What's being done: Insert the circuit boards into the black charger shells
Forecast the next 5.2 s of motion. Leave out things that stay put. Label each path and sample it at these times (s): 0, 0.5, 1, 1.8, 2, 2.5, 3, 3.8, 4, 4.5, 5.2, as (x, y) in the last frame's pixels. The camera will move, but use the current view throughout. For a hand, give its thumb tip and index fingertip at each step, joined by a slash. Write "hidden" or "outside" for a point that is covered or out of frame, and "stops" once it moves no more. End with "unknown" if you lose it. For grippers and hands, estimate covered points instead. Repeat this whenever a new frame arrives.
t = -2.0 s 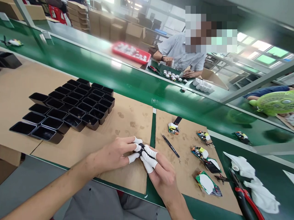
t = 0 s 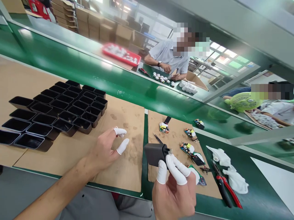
assembled black charger: (156, 155) (144, 159) (174, 180) outside outside (231, 171) (165, 98) (120, 83) stops
circuit board with black plug cap: (199, 124) (199, 124) (199, 124) (199, 124) (199, 124) (199, 124) (199, 124) (187, 109) (185, 109) (228, 140) (221, 186)
black charger shell: (83, 125) (83, 125) (83, 125) (83, 125) (83, 125) hidden hidden hidden hidden hidden (89, 121)
left hand: (123, 138)/(125, 135) (126, 142)/(127, 138) (159, 171)/(153, 160) (165, 219)/(150, 177) (161, 214)/(149, 178) (178, 152)/(162, 144) (149, 99)/(147, 98) (161, 110)/(162, 106) (161, 108)/(161, 105) (152, 119)/(153, 118) (109, 133)/(104, 124)
right hand: (157, 161)/(161, 155) (148, 161)/(148, 155) (168, 168)/(157, 161) (156, 205)/(162, 194) (154, 204)/(163, 177) (177, 137)/(167, 134) (171, 131)/(166, 129) (173, 129)/(167, 132) (177, 130)/(172, 132) (166, 128)/(160, 125) (154, 137)/(153, 128)

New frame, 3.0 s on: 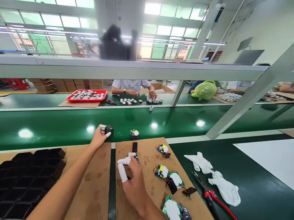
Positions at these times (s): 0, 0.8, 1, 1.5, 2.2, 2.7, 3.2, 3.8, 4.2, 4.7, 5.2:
assembled black charger: (109, 131) (44, 144) stops
circuit board with black plug cap: (134, 133) (125, 135) (122, 135) (99, 177) outside (83, 191) (100, 174) (105, 191) (96, 193) stops
black charger shell: hidden hidden hidden hidden (35, 191) (96, 190) (98, 191) (98, 198) (94, 202) stops
left hand: (111, 130)/(110, 129) (126, 135)/(127, 130) (126, 133)/(125, 129) (111, 153)/(110, 151) (51, 200)/(46, 190) (82, 208)/(81, 209) (99, 200)/(94, 183) (98, 206)/(91, 183) (97, 206)/(93, 180) stops
right hand: (120, 164)/(115, 163) (123, 160)/(120, 164) (126, 159)/(123, 163) (109, 165)/(112, 159) (97, 182)/(105, 166) (112, 172)/(117, 158) (110, 181)/(113, 163) (109, 203)/(112, 174) (91, 211)/(96, 177) (91, 219)/(95, 180) outside/(101, 180)

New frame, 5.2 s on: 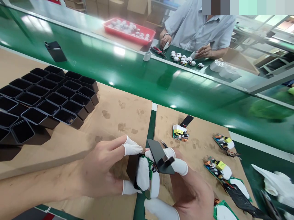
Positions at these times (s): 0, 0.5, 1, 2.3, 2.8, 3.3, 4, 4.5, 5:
circuit board with black plug cap: (147, 174) (145, 172) hidden hidden outside outside outside (103, 184) (94, 181)
black charger shell: (133, 171) (135, 168) (136, 163) hidden outside outside outside outside outside
black tweezers: (167, 149) (167, 149) (167, 149) (167, 149) (167, 149) (167, 149) (167, 149) (173, 161) outside
left hand: (144, 184)/(148, 155) (139, 175)/(147, 155) (139, 170)/(147, 150) unknown
right hand: (141, 208)/(155, 156) (136, 198)/(151, 149) unknown

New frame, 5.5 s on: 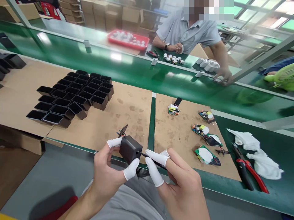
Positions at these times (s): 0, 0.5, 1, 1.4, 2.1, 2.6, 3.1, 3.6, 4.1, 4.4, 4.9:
circuit board with black plug cap: (123, 131) (125, 132) (125, 134) (125, 136) (125, 131) (138, 132) (114, 117) (127, 138) (127, 137) (127, 141) hidden
black charger shell: (130, 150) (131, 149) (130, 150) (131, 152) (132, 148) (138, 151) (118, 133) (125, 139) (126, 138) (126, 141) (131, 139)
black tweezers: (154, 161) (152, 166) (151, 166) (152, 168) (161, 170) (177, 133) (174, 127) (181, 135) stops
left hand: (133, 157)/(127, 143) (133, 153)/(128, 141) (130, 153)/(127, 141) (130, 155)/(125, 144) (134, 154)/(126, 140) (144, 156)/(134, 144) (122, 137)/(115, 125) (120, 148)/(122, 134) (123, 147)/(124, 138) (126, 150)/(128, 131) (128, 145)/(128, 136)
right hand: (153, 161)/(145, 152) (148, 158)/(139, 154) (142, 158)/(133, 150) (143, 159)/(133, 154) (153, 161)/(145, 153) (175, 131)/(173, 127) (171, 133)/(170, 130) (128, 146)/(127, 134) (128, 141)/(127, 132) (129, 135)/(125, 123) (131, 140)/(134, 135)

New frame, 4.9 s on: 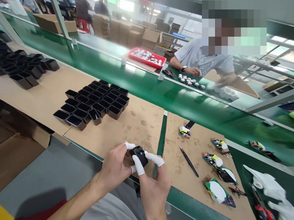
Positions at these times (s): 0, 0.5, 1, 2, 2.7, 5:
black charger shell: (139, 156) (135, 154) (134, 154) (139, 156) (150, 156) hidden
left hand: (134, 161)/(136, 151) (131, 159)/(134, 153) (131, 164)/(135, 158) (136, 166)/(139, 154) (130, 152)/(131, 144) unknown
right hand: (140, 158)/(143, 153) (139, 161)/(134, 160) (143, 164)/(136, 166) (144, 165)/(140, 154) (150, 162)/(152, 152) unknown

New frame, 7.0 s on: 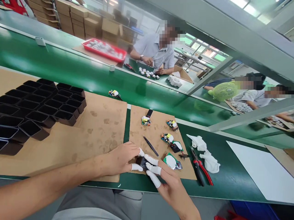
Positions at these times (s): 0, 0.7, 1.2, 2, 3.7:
black charger shell: (142, 163) (148, 164) (158, 98) (148, 92) hidden
left hand: (139, 166)/(136, 162) (133, 139)/(133, 135) (132, 134)/(132, 133) (118, 121)/(115, 120) unknown
right hand: (151, 171)/(142, 164) (149, 166)/(145, 161) (156, 93)/(159, 90) (141, 117)/(146, 119) unknown

